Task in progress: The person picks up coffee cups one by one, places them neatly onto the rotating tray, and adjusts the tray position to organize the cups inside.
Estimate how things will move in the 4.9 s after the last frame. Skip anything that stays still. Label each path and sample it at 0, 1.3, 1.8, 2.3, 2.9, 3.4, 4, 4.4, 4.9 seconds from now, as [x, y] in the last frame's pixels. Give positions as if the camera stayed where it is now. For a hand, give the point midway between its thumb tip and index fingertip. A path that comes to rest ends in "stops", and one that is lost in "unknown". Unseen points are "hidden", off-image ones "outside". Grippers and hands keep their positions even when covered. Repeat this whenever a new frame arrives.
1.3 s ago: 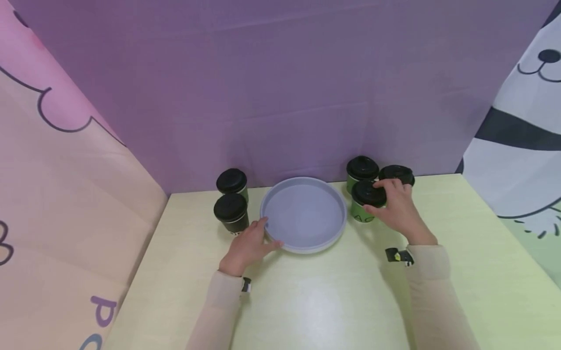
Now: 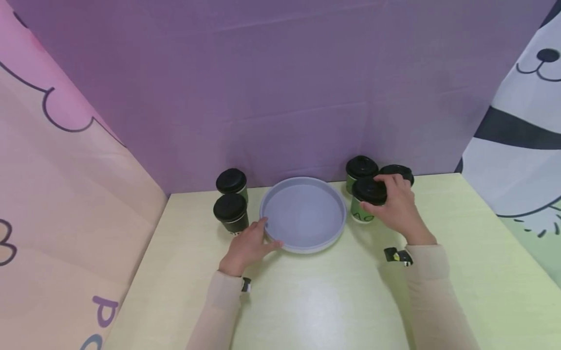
green coffee cup with black lid: [366, 199] [360, 192] [346, 195] [330, 200] [317, 206] [309, 213] [298, 219] [294, 221] [292, 222]
right hand: [371, 192] [364, 184] [350, 190] [332, 196] [317, 202] [308, 210] [296, 219] [293, 222] [290, 222]

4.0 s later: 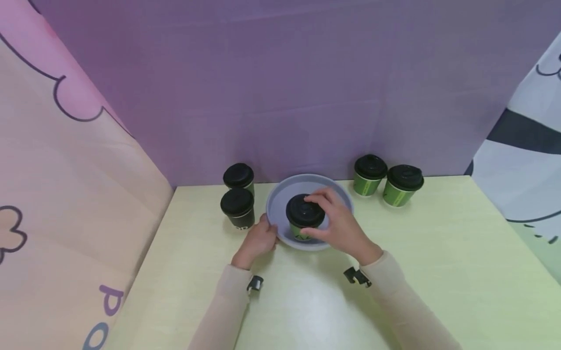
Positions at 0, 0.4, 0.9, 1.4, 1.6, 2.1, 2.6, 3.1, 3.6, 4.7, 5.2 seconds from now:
right hand: [304, 216] [300, 220] [296, 220] [296, 219] [296, 219] [299, 218] [340, 187] [372, 177] [410, 174] [409, 180] [407, 181]

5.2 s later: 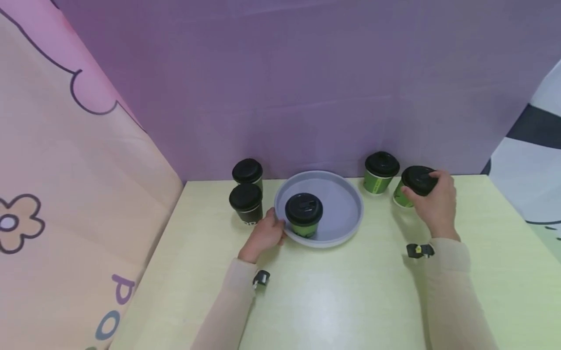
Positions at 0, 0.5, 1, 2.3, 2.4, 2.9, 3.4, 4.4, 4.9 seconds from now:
green coffee cup with black lid: [415, 186] [418, 183] [422, 178] [417, 176] [417, 176] [404, 177] [390, 179] [363, 190] [358, 194]
right hand: [420, 179] [424, 178] [430, 173] [426, 170] [425, 169] [413, 169] [396, 174] [367, 183] [360, 187]

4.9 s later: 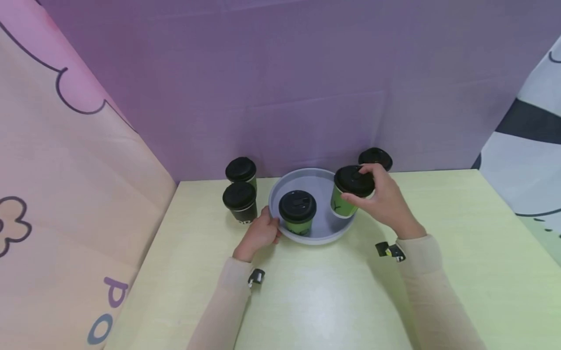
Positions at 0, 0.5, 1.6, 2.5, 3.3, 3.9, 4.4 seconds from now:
green coffee cup with black lid: [352, 191] [343, 195] [335, 204] [335, 207] [332, 209] stops
right hand: [353, 183] [345, 190] [337, 202] [338, 203] [336, 201] [355, 180] [368, 177]

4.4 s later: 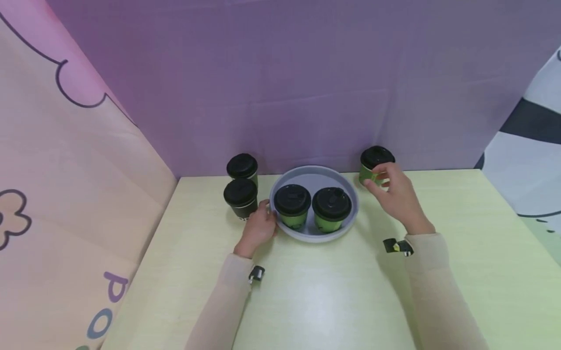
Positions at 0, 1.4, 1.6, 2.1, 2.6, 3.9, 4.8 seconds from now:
green coffee cup with black lid: [293, 206] [290, 203] [288, 202] [286, 200] [287, 200] [284, 197] [282, 194]
green coffee cup with black lid: [330, 209] [327, 209] [324, 211] [322, 211] [321, 211] [317, 211] [312, 211]
right hand: [370, 176] [380, 174] [381, 174] [384, 172] [378, 173] [377, 168] [389, 170]

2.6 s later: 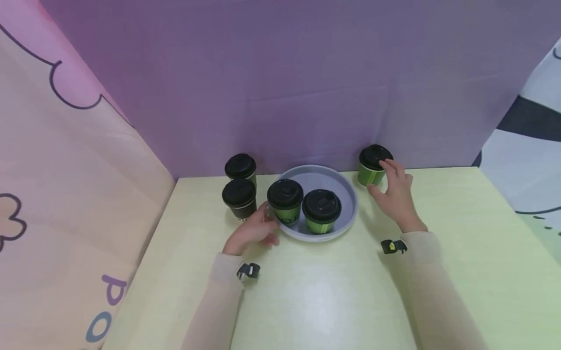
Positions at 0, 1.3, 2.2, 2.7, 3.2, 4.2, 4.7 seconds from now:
green coffee cup with black lid: [286, 200] [284, 197] [282, 194] [281, 193] stops
green coffee cup with black lid: [321, 211] [316, 211] [312, 211] [311, 211] [310, 211] stops
green coffee cup with black lid: [373, 164] [376, 168] [384, 168] [380, 172] [383, 171] [380, 172] [376, 172]
right hand: [377, 172] [376, 167] [388, 169] [386, 172] [389, 170] [385, 172] [382, 173]

